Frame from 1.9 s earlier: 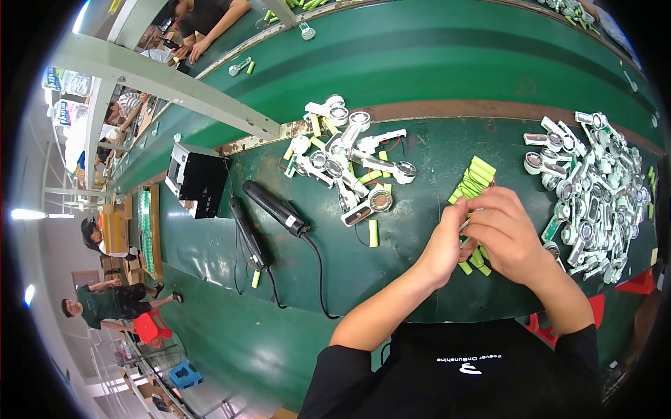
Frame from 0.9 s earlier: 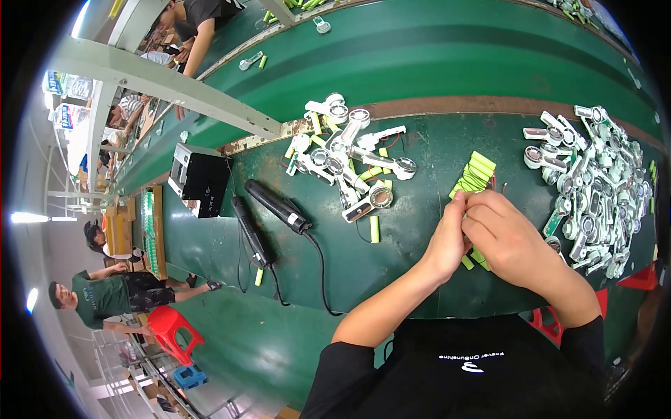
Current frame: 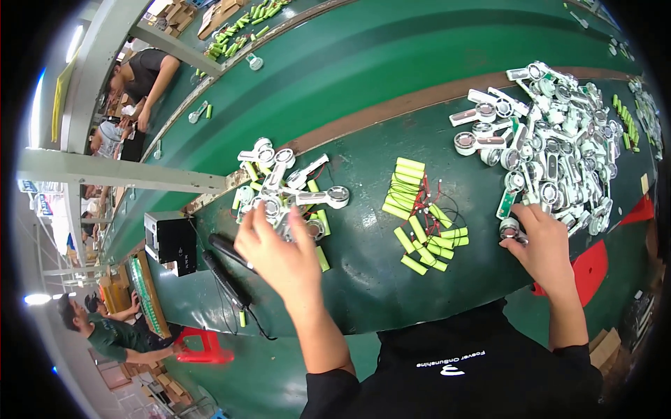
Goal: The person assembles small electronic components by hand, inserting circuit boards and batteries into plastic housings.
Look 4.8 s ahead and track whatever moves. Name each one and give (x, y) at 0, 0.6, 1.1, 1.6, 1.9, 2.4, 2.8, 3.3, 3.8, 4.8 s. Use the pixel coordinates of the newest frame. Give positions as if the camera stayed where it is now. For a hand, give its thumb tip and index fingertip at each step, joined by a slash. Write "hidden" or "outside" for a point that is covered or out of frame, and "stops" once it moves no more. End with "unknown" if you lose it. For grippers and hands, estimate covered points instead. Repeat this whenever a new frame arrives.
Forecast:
white plastic fan housing: (308, 205) (284, 226) stops
green battery with wires: (336, 221) (311, 220) (311, 220) (311, 220) (311, 220) (311, 220) (311, 220) (311, 220) hidden hidden
white plastic fan housing: (512, 230) (376, 229) (349, 224) (360, 223) (364, 230) (360, 234) (360, 238) (358, 247) (359, 241) (384, 223)
green battery with wires: hidden hidden hidden (445, 197) (462, 218) (452, 231) (445, 238) hidden hidden hidden
left hand: (297, 212)/(265, 204) (397, 232)/(374, 196) (342, 214)/(356, 191) (356, 214)/(377, 195) (345, 211)/(384, 197) (342, 221)/(376, 198) (344, 234)/(370, 201) (353, 261)/(361, 216) (352, 250)/(357, 216) (383, 229)/(372, 201)
right hand: (512, 243)/(520, 215) (488, 229)/(492, 206) (463, 196)/(468, 194) (453, 173)/(456, 173) (487, 165)/(482, 166) (398, 266)/(399, 262) (401, 262)/(403, 262) (394, 274)/(393, 269) (391, 271)/(390, 266) (401, 262)/(394, 251)

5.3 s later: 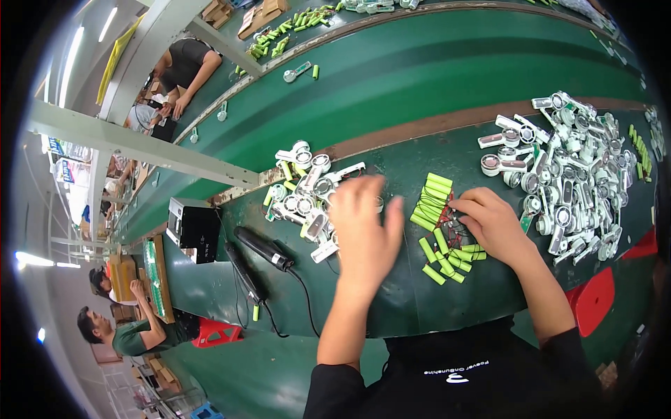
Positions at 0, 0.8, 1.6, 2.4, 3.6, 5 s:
white plastic fan housing: (384, 218) (338, 200) (338, 200) (338, 200) (338, 200) hidden
white plastic fan housing: (500, 164) (508, 170) (438, 238) (430, 247) (418, 232) (324, 208)
green battery with wires: hidden (531, 208) (463, 255) (447, 271) hidden hidden
left hand: (398, 204)/(380, 181) (496, 184)/(500, 156) (436, 207)/(441, 222) (430, 196)/(423, 232) (381, 196)/(429, 220) (342, 210)/(333, 206)
right hand: (469, 217)/(460, 204) (544, 199)/(542, 195) (466, 241)/(464, 236) (452, 266)/(451, 262) (443, 257)/(441, 252) (498, 219)/(501, 206)

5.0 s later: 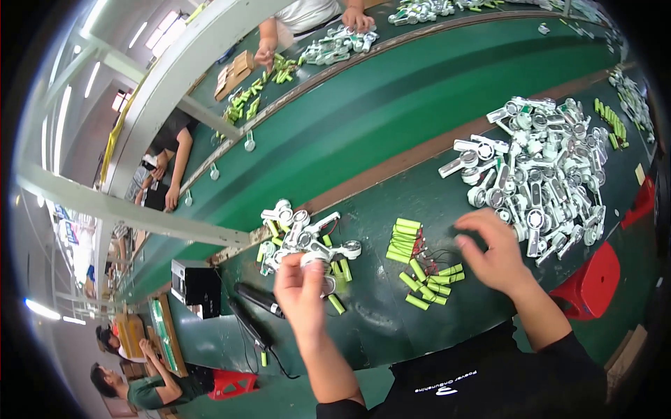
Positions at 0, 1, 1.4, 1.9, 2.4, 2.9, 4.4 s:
white plastic fan housing: hidden (446, 211) (442, 204) (442, 204) (442, 204) (442, 191) (390, 263)
green battery with wires: hidden hidden hidden (398, 271) hidden hidden (446, 274)
left hand: (321, 258)/(314, 256) (410, 247)/(414, 237) (418, 255)/(416, 247) (399, 275)/(392, 268) (438, 239)/(430, 236) (452, 222)/(447, 195) (365, 235)/(401, 231)
right hand: (467, 239)/(467, 227) (449, 234)/(445, 213) (424, 263)/(424, 253) (426, 271)/(428, 244) (451, 251)/(448, 248) (478, 223)/(475, 221) (435, 276)/(435, 270)

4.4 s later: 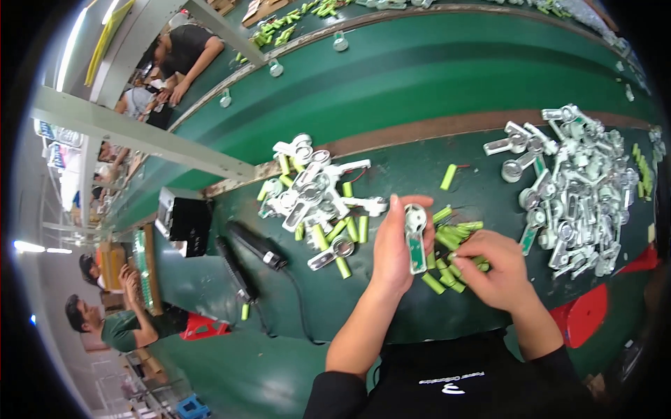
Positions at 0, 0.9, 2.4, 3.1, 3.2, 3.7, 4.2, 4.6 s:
white plastic fan housing: (415, 237) (430, 248) (395, 233) hidden hidden hidden hidden hidden
white plastic fan housing: (505, 144) (505, 144) (505, 144) (442, 219) (446, 220) (388, 204) (411, 210) (428, 232)
green battery with wires: (449, 176) (449, 176) (449, 176) (449, 176) (449, 176) (449, 176) (463, 166) (434, 216)
left hand: (391, 198)/(430, 203) (447, 237)/(441, 240) (403, 215)/(412, 221) (452, 237)/(436, 199) (444, 232)/(441, 205) (402, 209)/(398, 196) (412, 219)/(400, 203) (428, 243)/(420, 225)
right hand: (459, 261)/(461, 255) (460, 247)/(460, 244) (435, 259)/(436, 251) (448, 213)/(444, 208) (450, 216)/(441, 214) (485, 176)/(472, 172) (473, 157)/(472, 154) (458, 216)/(451, 213)

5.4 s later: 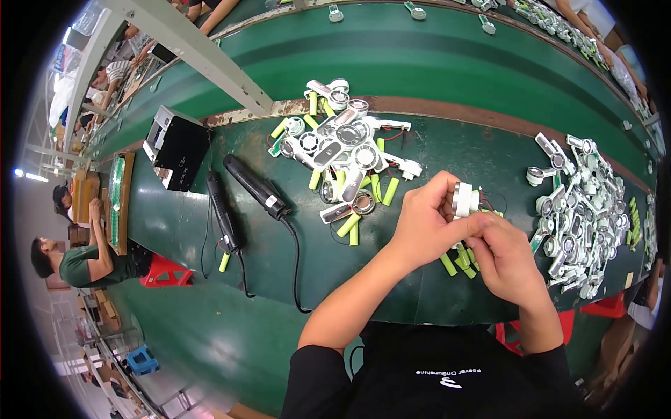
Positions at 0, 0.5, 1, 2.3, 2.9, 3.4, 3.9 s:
white plastic fan housing: (540, 175) (540, 175) (540, 175) (540, 175) (532, 188) (523, 202) (465, 196)
green battery with wires: hidden hidden hidden (471, 195) (555, 182) hidden hidden
left hand: (488, 218)/(465, 200) (489, 219)/(462, 197) (491, 222)/(458, 194) (388, 148)/(340, 118) (507, 166)/(505, 147) (524, 213)/(531, 191) (441, 155)/(475, 174)
right hand: (474, 240)/(473, 234) (473, 240)/(472, 228) (475, 240)/(477, 232) (505, 210)/(508, 193) (557, 203)/(561, 199) (540, 198)/(538, 195) (494, 234)/(490, 225)

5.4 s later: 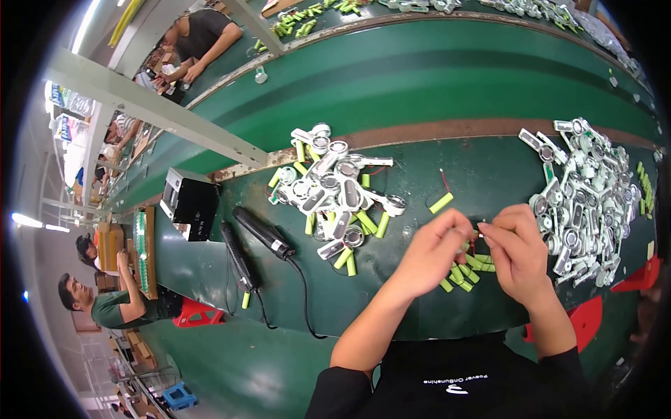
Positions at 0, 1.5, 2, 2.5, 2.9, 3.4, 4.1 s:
white plastic fan housing: hidden (449, 243) (450, 242) (449, 243) (453, 239) (414, 214) hidden
green battery with wires: (441, 203) (441, 203) (441, 203) (441, 203) (441, 203) (441, 203) (454, 197)
white plastic fan housing: hidden (545, 201) (545, 201) (545, 201) (545, 201) (545, 201) (522, 179)
left hand: (470, 227)/(476, 233) (424, 196)/(462, 210) (425, 196)/(463, 209) (423, 197)/(463, 210) (431, 202)/(461, 208) (438, 201)/(432, 196) (445, 192)/(444, 175)
right hand: (494, 240)/(490, 228) (466, 277)/(467, 272) (465, 277)/(467, 273) (464, 278)/(466, 275) (462, 278)/(465, 275) (468, 258)/(471, 239) (510, 206)/(525, 180)

